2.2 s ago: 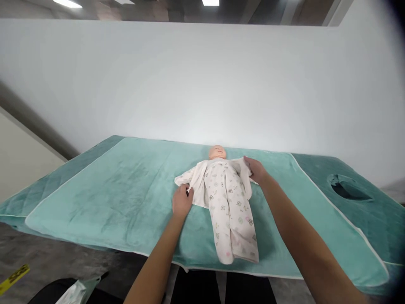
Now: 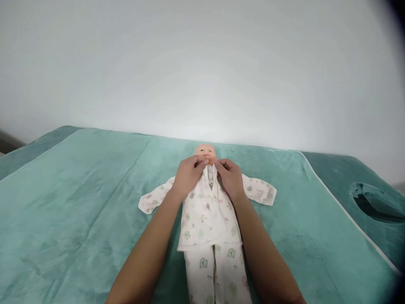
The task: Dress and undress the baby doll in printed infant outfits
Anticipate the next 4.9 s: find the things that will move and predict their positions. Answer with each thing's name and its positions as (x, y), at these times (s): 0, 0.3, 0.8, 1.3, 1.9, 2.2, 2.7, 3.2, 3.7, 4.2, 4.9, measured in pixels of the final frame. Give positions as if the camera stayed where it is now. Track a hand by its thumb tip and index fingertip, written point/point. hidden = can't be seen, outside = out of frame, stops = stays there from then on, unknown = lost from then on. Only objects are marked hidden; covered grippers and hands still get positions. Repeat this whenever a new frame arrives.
left hand: (206, 161)/(207, 165) (210, 162)/(212, 167) (210, 164)/(212, 166) (209, 162)/(208, 163) (210, 165)/(209, 157) (209, 169)/(210, 164) (207, 165)/(206, 169) (206, 160)/(206, 166) (216, 181)/(214, 182) (214, 177)/(215, 180) (218, 177)/(215, 182)
right hand: (217, 161)/(216, 167) (214, 164)/(214, 170) (215, 162)/(215, 166) (210, 168)/(208, 166) (211, 169)/(212, 167) (210, 170)/(212, 165) (209, 170)/(211, 168) (214, 168)/(220, 172) (218, 180)/(220, 185) (218, 177)/(219, 183) (216, 182)/(218, 178)

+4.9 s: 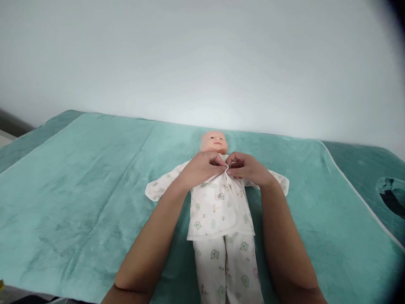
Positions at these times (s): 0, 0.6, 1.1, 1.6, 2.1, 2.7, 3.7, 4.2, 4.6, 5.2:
white printed baby shirt: (219, 197) (219, 197) (219, 196) (219, 195) (220, 199) (222, 206) (218, 213) (217, 212) (219, 213) (222, 211)
left hand: (229, 167)/(225, 172) (225, 167)/(225, 164) (223, 167)/(225, 161) (210, 158)/(216, 162) (224, 194)/(224, 194) (233, 201)/(227, 203) (227, 205)/(224, 205) (229, 207)/(224, 209) (231, 208)/(224, 210) (229, 207)/(227, 209)
right hand: (226, 173)/(228, 168) (225, 173)/(229, 167) (225, 170)/(225, 166) (223, 167)/(223, 169) (228, 186)/(235, 194) (238, 193)/(242, 192) (252, 198)/(249, 197) (237, 214)/(229, 201) (238, 220)/(227, 199) (235, 228)/(223, 217)

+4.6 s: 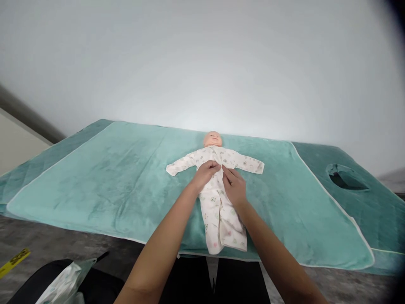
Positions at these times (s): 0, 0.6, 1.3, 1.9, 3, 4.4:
white printed baby pants: (222, 216) (222, 216) (222, 216) (220, 215) (217, 205) (217, 205)
left hand: (222, 166)/(218, 170) (221, 169)/(220, 171) (220, 170)/(219, 166) (221, 240)/(212, 214) (179, 188)/(175, 182) (199, 190)/(198, 181)
right hand: (227, 175)/(220, 166) (225, 181)/(218, 175) (225, 180)/(221, 177) (236, 245)/(234, 227) (267, 180)/(264, 179) (249, 181)/(249, 175)

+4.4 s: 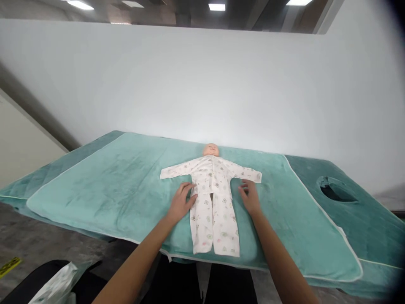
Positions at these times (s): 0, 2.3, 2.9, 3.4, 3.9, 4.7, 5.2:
bundled white outfit with teal print: (57, 285) hidden hidden hidden (300, 227) stops
right hand: (240, 187)/(241, 182) (234, 214)/(230, 213) (177, 297)/(198, 223) unknown

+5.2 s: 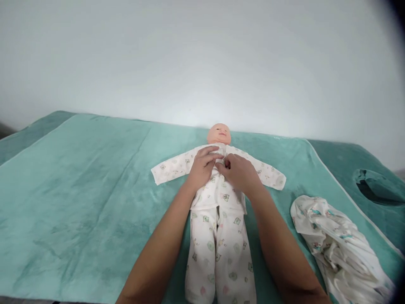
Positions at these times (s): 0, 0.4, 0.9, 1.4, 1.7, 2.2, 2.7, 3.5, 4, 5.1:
white printed baby shirt: (219, 176) (219, 174) (219, 173) (217, 172) (217, 170) (218, 170) (216, 170) (218, 167) (217, 171) (196, 176)
baby doll: (219, 181) (219, 181) (219, 181) (219, 181) (219, 181) (219, 181) (219, 181) (219, 181) (219, 181) (227, 170)
left hand: (213, 158)/(224, 158) (213, 157)/(224, 157) (214, 156)/(222, 155) (215, 173)/(223, 174) (213, 172)/(222, 173) (212, 172)/(223, 172) (219, 178)/(223, 170) (200, 161)/(197, 162) unknown
right hand: (220, 164)/(229, 170) (227, 163)/(232, 169) (232, 152)/(233, 159) (217, 183)/(224, 184) (219, 176)/(224, 183) (229, 178)/(233, 185) (225, 173)/(222, 177) (254, 161)/(252, 162) (237, 162)/(232, 156) (205, 147)/(206, 145)

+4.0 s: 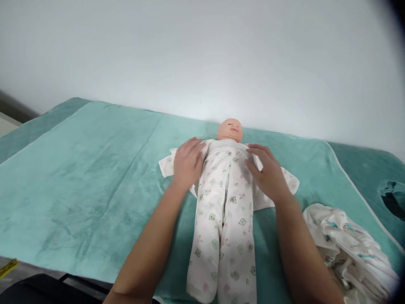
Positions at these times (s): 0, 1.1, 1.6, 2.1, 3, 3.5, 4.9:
white printed baby shirt: (227, 171) (203, 173) (197, 173) (228, 172) (260, 176) (256, 175) (217, 180)
white printed baby pants: (223, 218) (223, 218) (223, 218) (223, 218) (223, 218) (223, 218) (217, 240)
baby doll: (226, 173) (234, 170) (227, 171) (228, 172) (218, 175) (218, 173) (219, 186)
right hand: (248, 163)/(243, 156) (214, 143)/(214, 141) (204, 150)/(202, 146) (286, 165)/(280, 164) (289, 164)/(284, 167) (294, 164)/(288, 167) (239, 190)/(246, 192)

